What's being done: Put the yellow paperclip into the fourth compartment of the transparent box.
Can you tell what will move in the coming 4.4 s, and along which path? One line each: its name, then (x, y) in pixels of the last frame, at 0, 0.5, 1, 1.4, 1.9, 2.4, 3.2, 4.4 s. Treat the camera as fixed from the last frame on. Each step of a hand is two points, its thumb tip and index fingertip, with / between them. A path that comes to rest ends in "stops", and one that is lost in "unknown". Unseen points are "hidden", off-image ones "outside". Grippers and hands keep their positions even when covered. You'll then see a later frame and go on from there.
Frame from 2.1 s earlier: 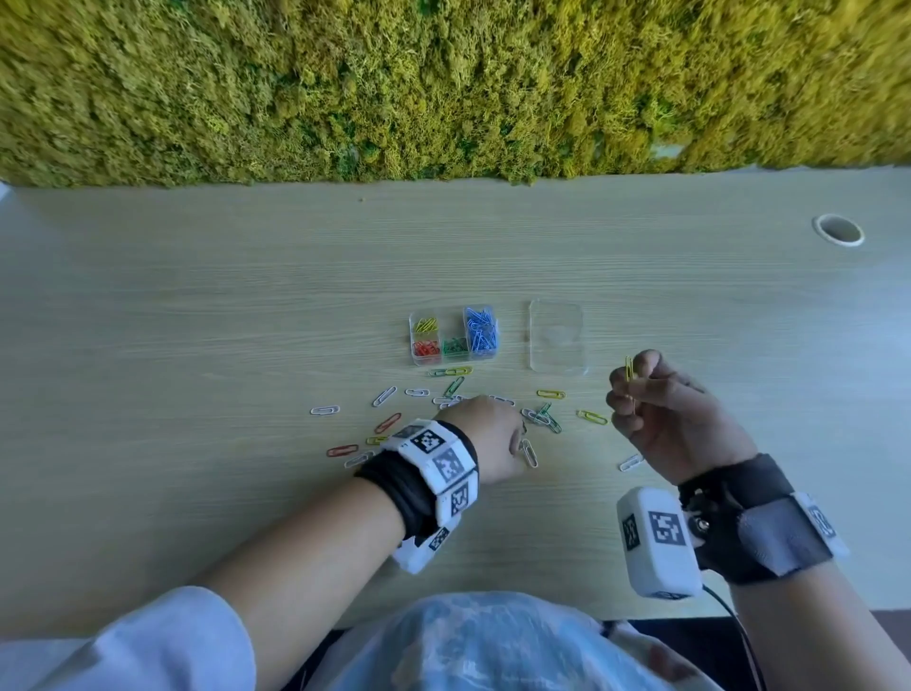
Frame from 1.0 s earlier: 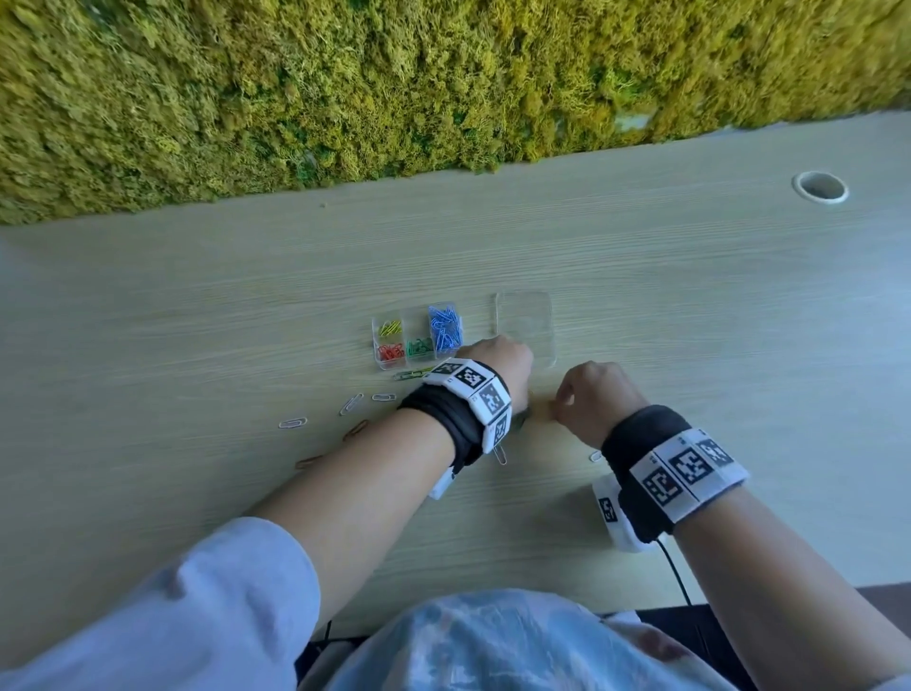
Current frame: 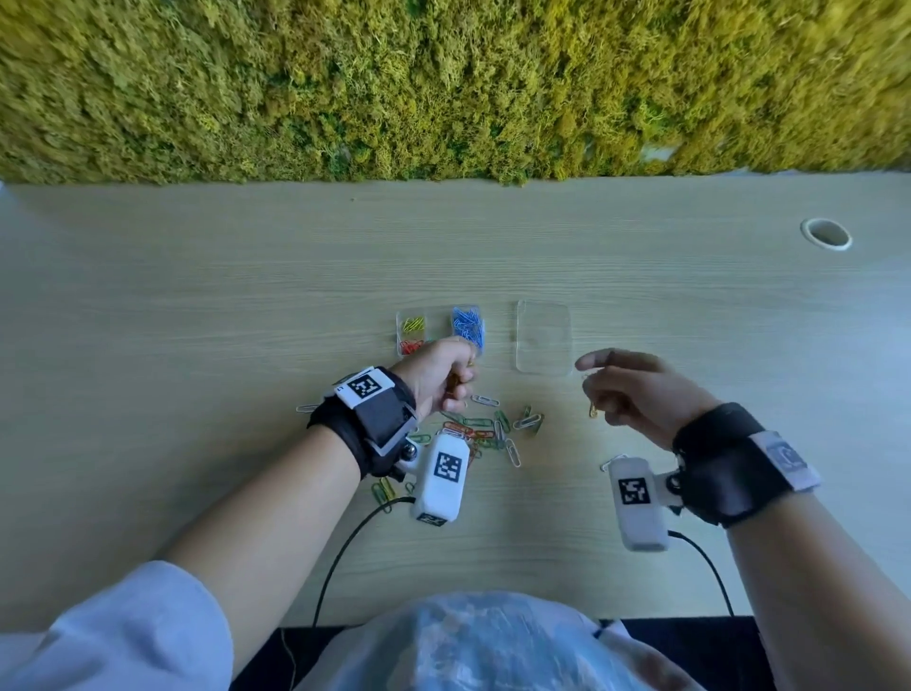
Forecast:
yellow paperclip: (485, 361) (451, 338) (422, 318) hidden hidden hidden hidden hidden
left hand: (459, 375)/(469, 359) (420, 323)/(431, 321) (410, 312)/(428, 308) (372, 321)/(391, 320) (355, 390)/(359, 370) (354, 387)/(362, 371) (343, 431)/(332, 434) (346, 467)/(361, 458)
right hand: (588, 382)/(581, 373) (578, 397)/(606, 406) (583, 400)/(584, 404) (513, 366)/(482, 369) (404, 304)/(402, 301) (414, 301)/(388, 291) (370, 419)/(379, 417) (388, 475)/(399, 468)

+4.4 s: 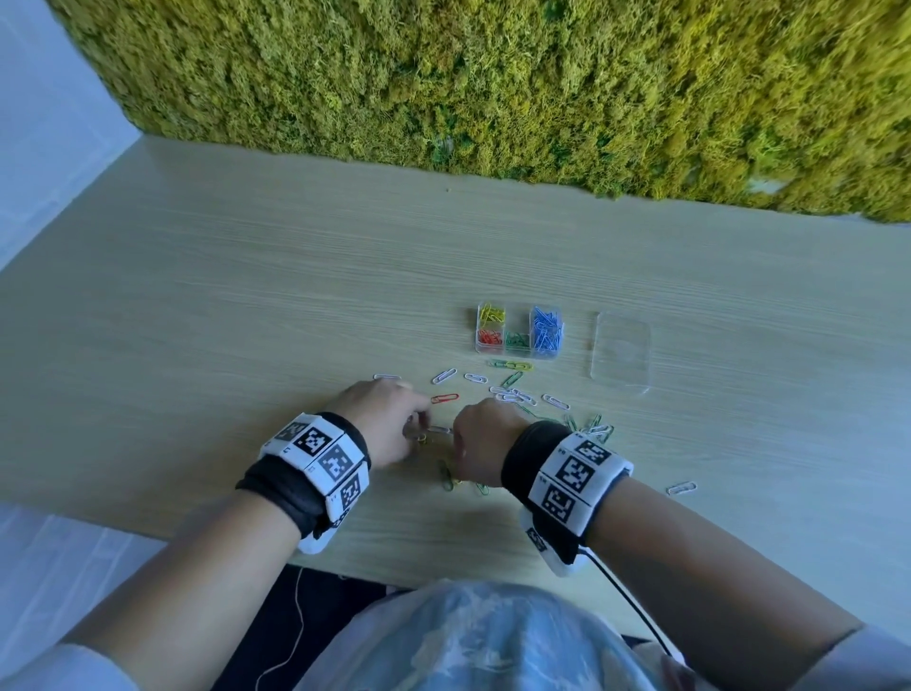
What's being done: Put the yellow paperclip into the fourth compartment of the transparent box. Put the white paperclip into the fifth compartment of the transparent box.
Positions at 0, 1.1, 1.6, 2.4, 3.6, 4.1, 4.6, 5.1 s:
left hand: (417, 439)/(431, 433) (434, 397)/(445, 385) (506, 394)/(500, 397) (512, 374)/(508, 377) (496, 385)/(499, 383) (495, 388)/(498, 393) (460, 392)/(472, 387) (463, 351)/(482, 349)
right hand: (455, 455)/(463, 451) (550, 406)/(552, 396) (565, 367)/(566, 376) (563, 428)/(559, 431) (575, 403)/(579, 415) (553, 359)/(554, 375) (495, 304)/(488, 304) (521, 293)/(491, 302)

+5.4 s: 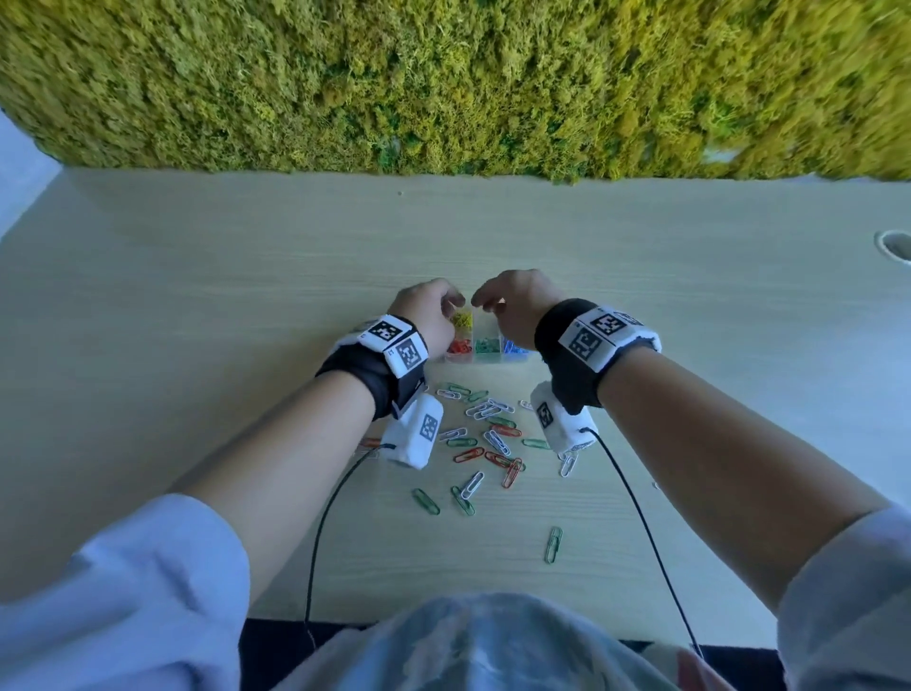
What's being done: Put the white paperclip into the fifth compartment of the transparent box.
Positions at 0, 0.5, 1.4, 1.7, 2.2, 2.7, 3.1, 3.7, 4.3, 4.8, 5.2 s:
left hand: (439, 317)/(460, 300) (442, 308)/(475, 295) (446, 353)/(465, 328) (446, 356)/(461, 328) (440, 382)/(459, 372) (442, 380)/(456, 376) (443, 372)/(444, 384) (439, 401)/(456, 393) (437, 389)/(441, 388) (452, 404)/(456, 414) (467, 430)/(469, 433)
right hand: (505, 299)/(472, 295) (518, 321)/(489, 323) (518, 353)/(492, 351) (520, 367)/(497, 371) (485, 386)/(480, 392) (490, 386)/(491, 389) (536, 396)/(520, 382) (534, 429)/(539, 435) (529, 415)/(528, 404) (514, 404)/(510, 411) (528, 407)/(532, 414)

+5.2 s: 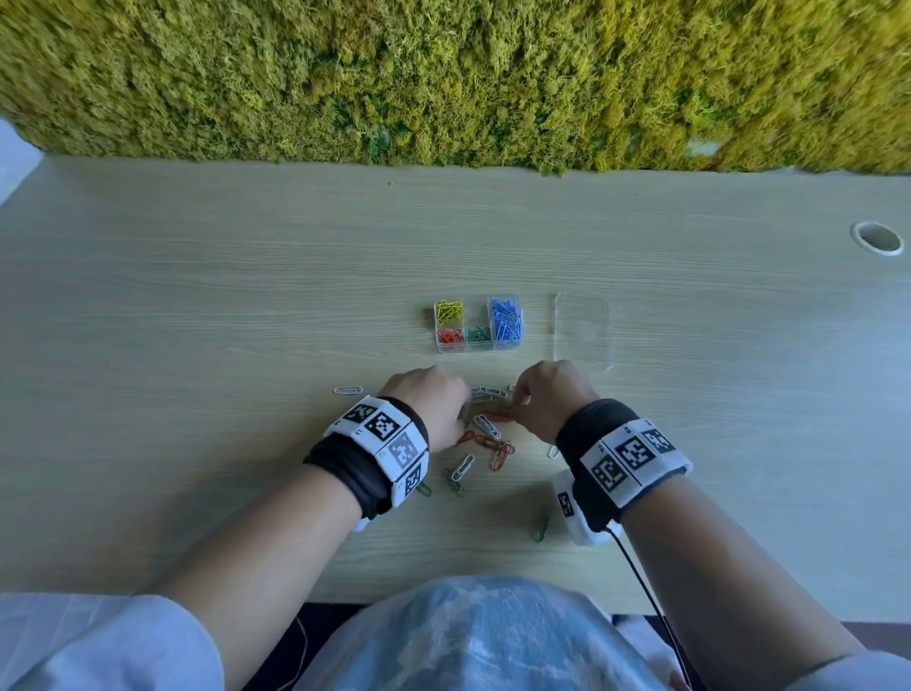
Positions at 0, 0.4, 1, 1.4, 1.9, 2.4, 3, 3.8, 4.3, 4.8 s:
left hand: (458, 414)/(459, 417) (464, 432)/(454, 425) (453, 397)/(466, 393) (444, 399)/(457, 399) (438, 343)/(462, 346) (465, 319)/(490, 305) (448, 411)/(448, 406) (425, 478)/(428, 474) (425, 469)/(422, 473) (445, 472)/(459, 450)
right hand: (517, 392)/(521, 398) (507, 409)/(527, 407) (503, 393)/(505, 372) (496, 326)/(472, 339) (509, 301)/(485, 299) (579, 353)/(558, 344) (582, 394)/(583, 405) (589, 360)/(587, 357) (593, 415)/(593, 418) (573, 423)/(564, 406)

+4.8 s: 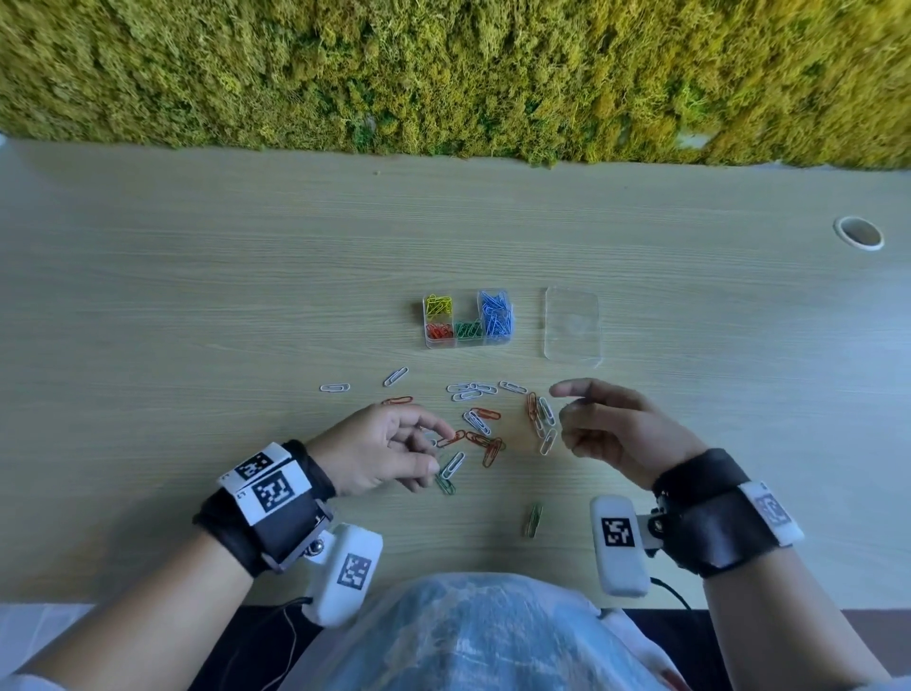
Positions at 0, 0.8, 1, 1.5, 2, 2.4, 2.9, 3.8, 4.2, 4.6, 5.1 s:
green paperclip: (532, 520) (526, 487) hidden hidden hidden hidden hidden hidden hidden hidden hidden
left hand: (435, 470)/(450, 449) (454, 472)/(443, 465) (454, 471)/(434, 470) (438, 465)/(432, 462) (464, 434)/(452, 442) (481, 419)/(489, 427) (461, 424)/(469, 430) (477, 405)/(474, 398) (440, 382)/(435, 367) (437, 391)/(451, 399) (416, 381)/(437, 384)
right hand: (564, 419)/(555, 402) (519, 489)/(510, 475) (519, 484)/(514, 476) (550, 431)/(559, 421) (547, 412)/(555, 410) (550, 401)/(544, 402) (544, 406)/(545, 397) (537, 398)/(549, 404) (551, 362)/(551, 356) (508, 347)/(505, 360) (484, 300)/(465, 286)

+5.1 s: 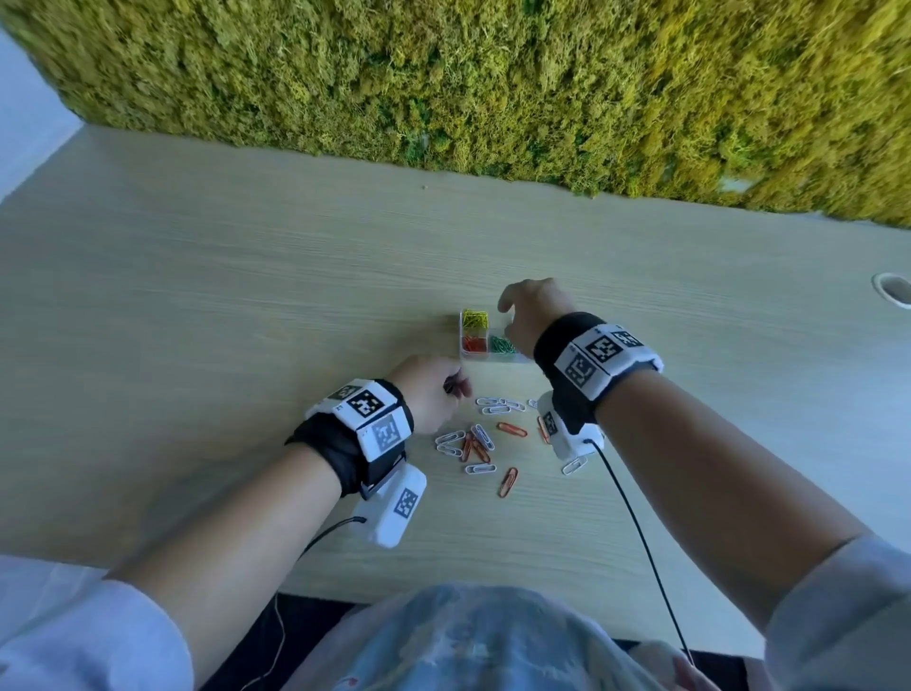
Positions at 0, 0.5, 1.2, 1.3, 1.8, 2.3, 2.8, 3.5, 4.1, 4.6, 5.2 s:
white paperclip: (428, 383) (428, 383) (428, 383) (428, 383) (428, 383) (442, 377) (456, 370) hidden hidden hidden hidden
white paperclip: (587, 432) (587, 432) (587, 432) (587, 432) (587, 432) (587, 432) (587, 432) (587, 432) (587, 432) (587, 431) (615, 373)
left hand: (449, 390)/(469, 395) (496, 336)/(515, 331) (456, 352)/(463, 355) (446, 367)/(451, 370) (406, 373)/(417, 361) (424, 376)/(421, 375) (455, 381)/(460, 370) (489, 408)/(487, 407) (483, 380)/(490, 365) (516, 396)/(522, 395) (499, 393)/(501, 387)
right hand: (522, 318)/(504, 304) (560, 357)/(548, 346) (522, 358)/(514, 335) (515, 363)/(512, 339) (524, 359)/(500, 332) (487, 392)/(468, 394) (530, 360)/(522, 344) (529, 387)/(554, 392) (596, 385)/(592, 377) (586, 422)/(590, 421) (606, 366)/(608, 355)

